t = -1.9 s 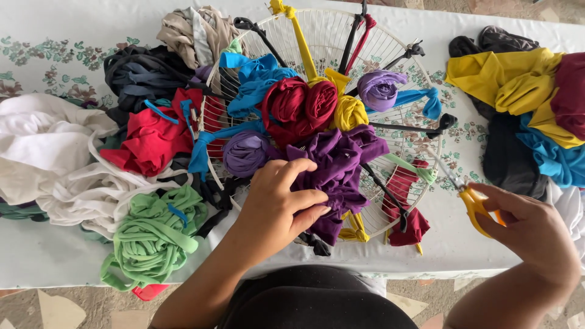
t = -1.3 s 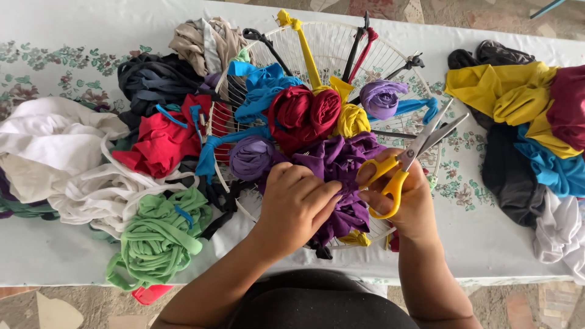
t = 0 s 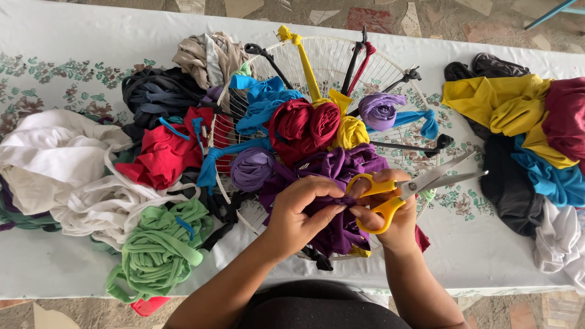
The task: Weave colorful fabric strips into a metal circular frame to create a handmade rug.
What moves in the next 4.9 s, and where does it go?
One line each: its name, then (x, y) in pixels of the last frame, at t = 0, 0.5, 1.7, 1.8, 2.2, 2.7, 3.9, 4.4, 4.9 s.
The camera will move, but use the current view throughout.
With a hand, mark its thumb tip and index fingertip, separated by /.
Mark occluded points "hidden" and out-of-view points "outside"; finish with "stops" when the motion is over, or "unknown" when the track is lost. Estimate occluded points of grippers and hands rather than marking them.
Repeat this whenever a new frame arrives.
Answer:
yellow-handled scissors: (405, 189) (360, 194) (377, 188) (379, 188) (381, 185) (345, 196) (349, 201) (351, 203) (352, 208)
bundle of dark purple fabric strips: (331, 187) (335, 196) (331, 189) (330, 188) (328, 190) (331, 199) (332, 196) (334, 198) (332, 194)
left hand: (341, 207)/(338, 193) (319, 195)/(326, 182) (335, 211)/(329, 197) (332, 210)/(324, 198) (328, 207)/(328, 196) (312, 190)/(322, 179) (314, 186)/(319, 178) (321, 193)/(324, 186) (322, 204)/(323, 194)
right hand: (354, 213)/(378, 179) (358, 225)/(358, 177) (342, 207)/(358, 179) (343, 206)/(358, 178) (346, 206)/(361, 176) (338, 223)/(345, 182) (346, 230)/(350, 192) (348, 233)/(352, 195) (353, 240)/(354, 200)

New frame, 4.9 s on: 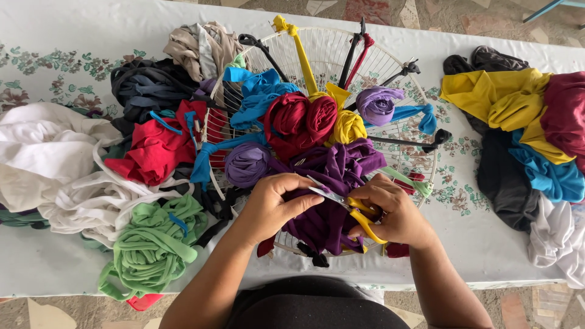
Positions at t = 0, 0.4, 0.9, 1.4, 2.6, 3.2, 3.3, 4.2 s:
yellow-handled scissors: (350, 206) (347, 209) (356, 197) (357, 174) (387, 165) (387, 179) (374, 188) (399, 156)
bundle of dark purple fabric strips: (329, 192) (329, 190) (325, 196) (323, 197) (323, 186) (329, 185) (330, 186) (254, 156)
left hand: (319, 202)/(320, 192) (316, 207)/(319, 197) (308, 206)/(313, 181) (317, 204)/(312, 195) (346, 219)/(341, 186) (344, 249)/(351, 188) (335, 241)/(353, 188) (268, 176)/(230, 141)
right hand: (351, 238)/(352, 197) (348, 239)/(347, 200) (357, 232)/(348, 201) (328, 203)/(337, 167) (352, 195)/(365, 162) (379, 195)/(382, 171) (368, 210)/(369, 181) (333, 205)/(329, 191)

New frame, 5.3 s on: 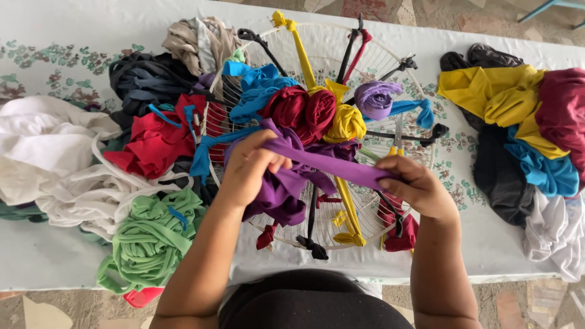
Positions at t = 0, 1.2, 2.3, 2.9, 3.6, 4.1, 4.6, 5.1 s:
bundle of dark purple fabric strips: (285, 174) (383, 176) (365, 165) (352, 165) (359, 167) (351, 172) (348, 174) (363, 174)
left hand: (278, 155)/(285, 162) (358, 107)/(357, 144) (333, 201)/(338, 203) (276, 151)/(299, 154) (323, 211)/(309, 171) (300, 180)/(320, 162) (278, 166)/(297, 152) (231, 136)/(258, 142)
right hand: (383, 190)/(378, 175) (458, 143)/(437, 150) (359, 192)/(355, 178) (332, 190)/(337, 173) (325, 212)/(330, 205) (340, 163)/(342, 158) (337, 168)/(338, 156) (297, 221)/(309, 218)

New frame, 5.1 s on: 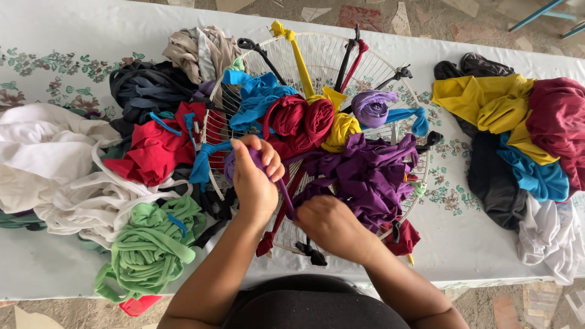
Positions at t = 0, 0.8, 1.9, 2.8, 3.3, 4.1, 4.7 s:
bundle of dark purple fabric strips: (361, 178) (359, 169) (361, 173) (343, 180) (359, 171) (377, 172) (367, 175)
left hand: (232, 142)/(258, 148) (338, 221)/(323, 189) (333, 223)/(314, 176) (243, 152)/(254, 155) (207, 147)/(223, 130) (263, 154)/(293, 154) (314, 233)/(302, 188)
right hand: (296, 226)/(308, 222) (335, 201)/(337, 194) (328, 229)/(331, 224) (329, 216)/(327, 177) (426, 144)/(424, 129) (301, 192)/(305, 180) (379, 182)/(374, 172)

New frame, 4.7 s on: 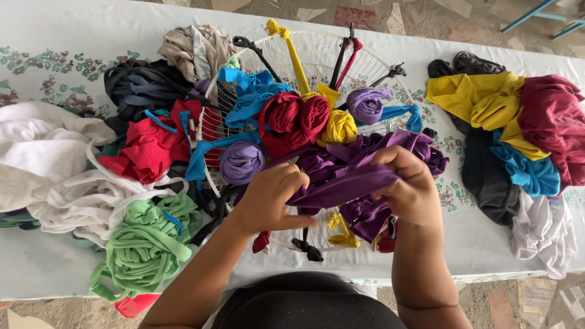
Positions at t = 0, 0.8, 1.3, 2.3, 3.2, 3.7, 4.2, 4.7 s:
bundle of dark purple fabric strips: (366, 174) (375, 169) (373, 168) (371, 166) (370, 167) (382, 159) (386, 165) (390, 159)
left hand: (313, 230)/(301, 187) (229, 145)/(257, 137) (326, 218)/(320, 174) (333, 231)/(326, 184) (317, 197)/(309, 159) (325, 197)/(332, 173) (322, 181)/(329, 183) (329, 180)/(330, 179)
right hand: (378, 181)/(372, 171) (320, 184)/(319, 175) (332, 218)/(335, 206) (337, 206)/(339, 195) (318, 221)/(319, 211) (351, 171)/(348, 163) (450, 175)/(452, 167) (432, 198)/(426, 193)

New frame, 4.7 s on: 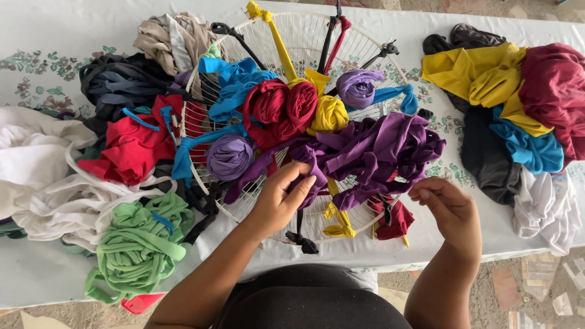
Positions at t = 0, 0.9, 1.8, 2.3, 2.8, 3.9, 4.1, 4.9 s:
yellow-handled scissors: hidden hidden hidden hidden (423, 170) (338, 139) stops
bundle of dark purple fabric strips: (377, 155) (360, 148) (348, 141) (345, 141) (361, 145) (358, 152) (361, 150) (365, 148)
left hand: (314, 180)/(316, 179) (298, 181)/(295, 174) (327, 196)/(331, 190) (311, 187)/(321, 188) (298, 183)/(307, 177) (310, 190)/(302, 188) (317, 193)/(313, 182) (314, 192)/(315, 185)
right hand: (424, 191)/(418, 186) (402, 139)/(399, 122) (384, 145)/(373, 136) (374, 142)/(372, 136) (457, 154)/(463, 152) (348, 169)/(342, 169) (343, 172)/(339, 173) (333, 182)/(323, 179)

